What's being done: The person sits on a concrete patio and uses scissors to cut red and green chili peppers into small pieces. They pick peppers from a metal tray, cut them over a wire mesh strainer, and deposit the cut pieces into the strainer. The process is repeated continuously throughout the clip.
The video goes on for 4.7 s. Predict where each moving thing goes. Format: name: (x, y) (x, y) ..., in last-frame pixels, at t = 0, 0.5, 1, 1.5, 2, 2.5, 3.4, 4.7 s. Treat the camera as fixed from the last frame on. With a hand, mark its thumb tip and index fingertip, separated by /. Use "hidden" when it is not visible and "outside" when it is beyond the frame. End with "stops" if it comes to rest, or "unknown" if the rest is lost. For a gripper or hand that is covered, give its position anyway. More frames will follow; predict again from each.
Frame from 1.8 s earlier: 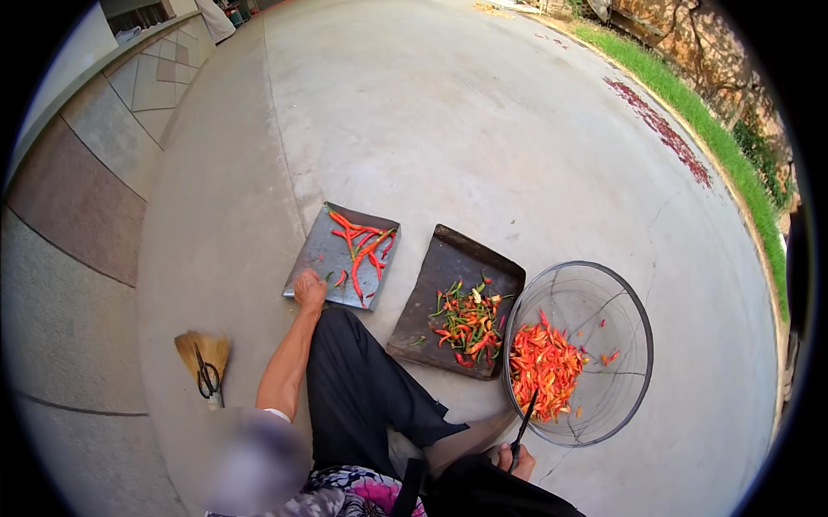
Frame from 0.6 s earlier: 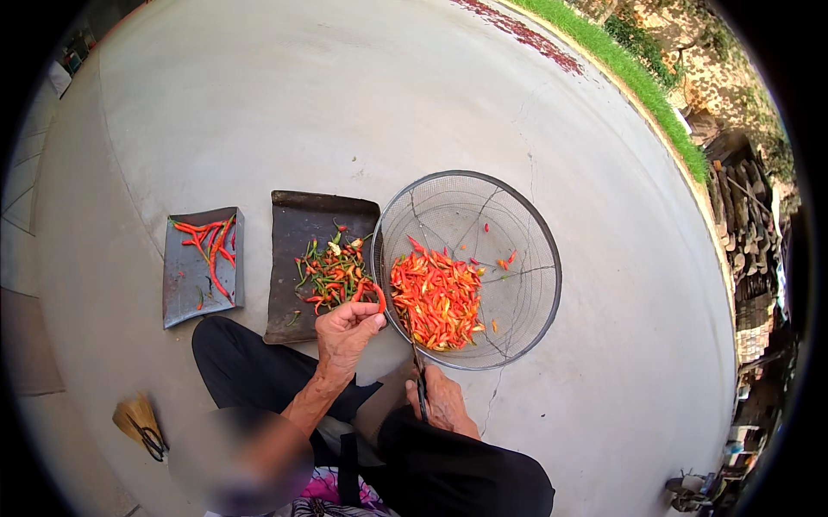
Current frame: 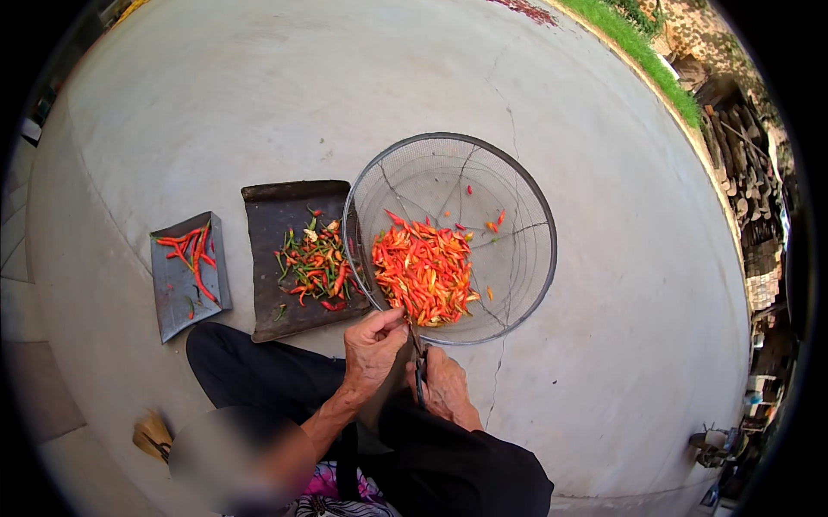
black scissors: (419, 354) (433, 346) (418, 358) (437, 347) (443, 343) (437, 341) (353, 351) (359, 335)
long red chili pepper: (197, 269) (197, 269) (197, 269) (197, 269) (197, 269) (202, 271) (269, 298) (327, 323)
left hand: (406, 328)/(404, 311) (404, 325)/(404, 312) (407, 327)/(407, 316) (394, 321)/(392, 313) (261, 280)/(256, 273) (214, 291)/(215, 284) (277, 313)/(271, 311) (333, 336)/(326, 311)
right hand: (411, 366)/(428, 362) (421, 371)/(434, 368) (412, 373)/(428, 371) (425, 368)/(417, 373) (432, 369)/(430, 375) (432, 368)/(432, 374) (354, 371)/(369, 363) (359, 358)/(375, 349)

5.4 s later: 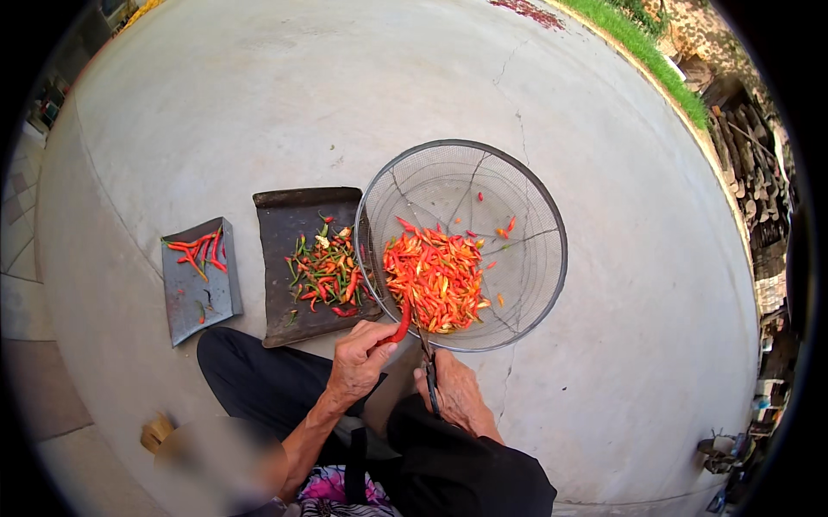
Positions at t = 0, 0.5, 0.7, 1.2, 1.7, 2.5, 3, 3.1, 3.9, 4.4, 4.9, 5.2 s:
black scissors: (428, 354) (428, 347) (435, 353) (422, 358) (422, 367) (434, 356) (419, 363) (419, 363) (417, 361) (399, 360) (371, 357) (353, 341)
long red chili pepper: (402, 326) (406, 327) (403, 323) (404, 330) (404, 328) (410, 327) (403, 329) (403, 330) (399, 325) (373, 317) (332, 321) (321, 318)
left hand: (396, 346)/(398, 328) (398, 349)/(400, 332) (399, 345)/(402, 330) (396, 345)/(399, 328) (403, 342)/(403, 325) (407, 340)/(409, 326) (402, 341)/(403, 322) (404, 343)/(405, 322) (393, 337)/(396, 323) (379, 342)/(376, 326) (343, 342)/(342, 325) (334, 329)/(330, 311)
right hand: (417, 373)/(437, 368) (416, 372)/(433, 373) (419, 375)/(436, 373) (414, 376)/(432, 374) (414, 380)/(432, 376) (417, 373)/(431, 376) (410, 379)/(429, 374) (411, 380)/(429, 376) (413, 383)/(433, 370) (401, 381)/(422, 370) (378, 382)/(395, 365) (358, 362)/(377, 351)

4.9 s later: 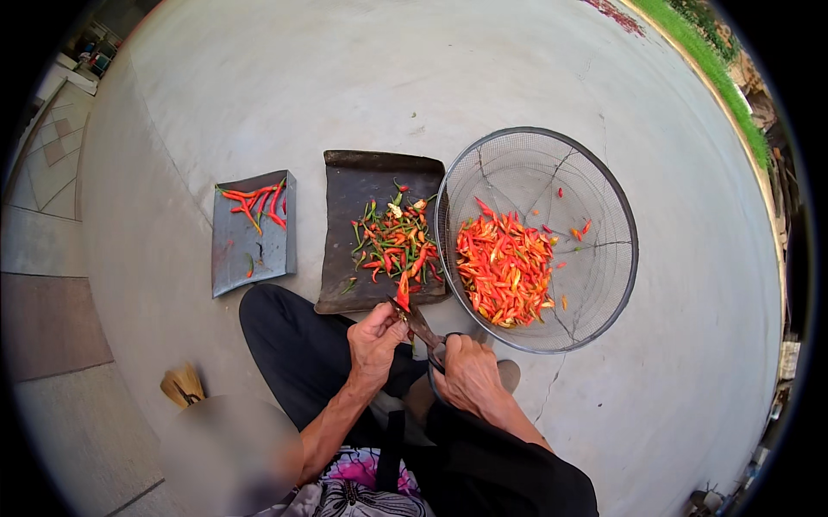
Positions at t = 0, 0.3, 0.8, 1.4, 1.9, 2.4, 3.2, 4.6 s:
black scissors: (430, 340) (412, 319) (424, 325) (411, 331) (427, 327) (431, 334) (438, 339) (469, 338)
long red chili pepper: (402, 297) (388, 292) (379, 290) (383, 290) (383, 284) hidden hidden hidden
red chili pepper with a greenish tip: (250, 215) (250, 215) (250, 215) (250, 215) (250, 215) (250, 215) (233, 213) (466, 290)
left hand: (406, 321)/(407, 303) (396, 305)/(395, 285) (382, 306)/(383, 289) (383, 306)/(385, 292) (384, 294)/(385, 276) (284, 237)/(283, 230) (227, 217)/(230, 202) (462, 318)/(466, 289)
right hand: (431, 367)/(453, 352) (413, 343)/(435, 334) (416, 341)/(431, 341) (413, 356)/(432, 347) (421, 344)/(427, 348) (428, 357)/(436, 357) (434, 359)/(444, 360) (458, 355)/(479, 353)

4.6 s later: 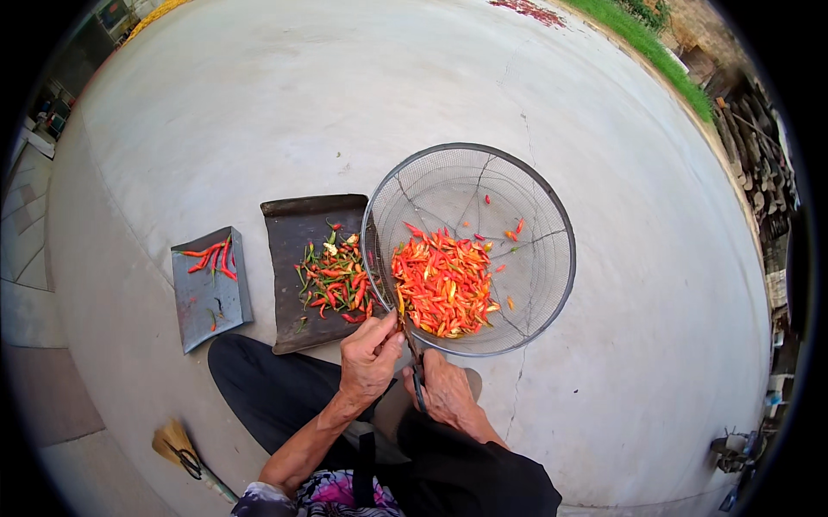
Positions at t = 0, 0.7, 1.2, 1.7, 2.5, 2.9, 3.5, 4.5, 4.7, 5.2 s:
black scissors: (414, 354) (431, 357) (442, 361) (436, 356) (435, 359) (428, 366) (428, 366) (434, 367) stops
red chili pepper with a greenish tip: (399, 310) (420, 323) (417, 327) (420, 331) (417, 329) (413, 337) (413, 338) (414, 324) stops
left hand: (399, 337)/(398, 310) (420, 338)/(421, 311) (417, 349)/(416, 318) (418, 354)/(417, 325) (418, 349)/(418, 322) (415, 350)/(414, 318) (414, 351)/(413, 320) (409, 346)/(412, 322) stops
right hand: (406, 372)/(427, 367) (421, 373)/(441, 369) (428, 372)/(443, 368) (428, 373)/(444, 373) (422, 378)/(438, 378) (418, 381)/(435, 378) (420, 380)/(437, 379) (422, 382)/(438, 383) stops

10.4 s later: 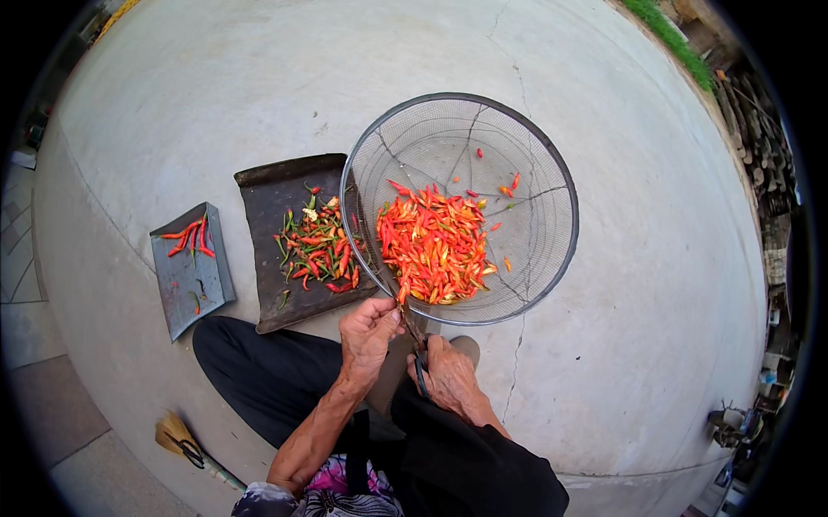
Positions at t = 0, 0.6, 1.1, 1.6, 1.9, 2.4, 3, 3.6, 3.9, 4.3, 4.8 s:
black scissors: (418, 341) (422, 346) (442, 327) (456, 323) (443, 321) (441, 323) (412, 339) stops
red chili pepper with a greenish tip: (400, 300) (405, 306) (391, 280) hidden hidden hidden hidden hidden hidden hidden hidden
long curved red chili pepper: (203, 238) (203, 238) (203, 238) (203, 238) (206, 245) (188, 273) (323, 307) (365, 320) (363, 319) (367, 320) (378, 316)
left hand: (397, 312)/(400, 305) (399, 306)/(400, 302) (388, 287)/(387, 278) (229, 251)/(226, 242) (213, 267)/(213, 253) (181, 290)/(179, 286) (308, 330)/(302, 335) (339, 339)/(338, 341) (337, 338)/(336, 341) (342, 338)/(340, 340) (351, 337)/(351, 340)
right hand: (411, 360)/(432, 354) (415, 360)/(432, 356) (431, 347)/(447, 361) (441, 340)/(456, 357) (433, 348)/(446, 357) (433, 350)/(448, 362) (406, 364)/(421, 354) (405, 359)/(426, 352) stops

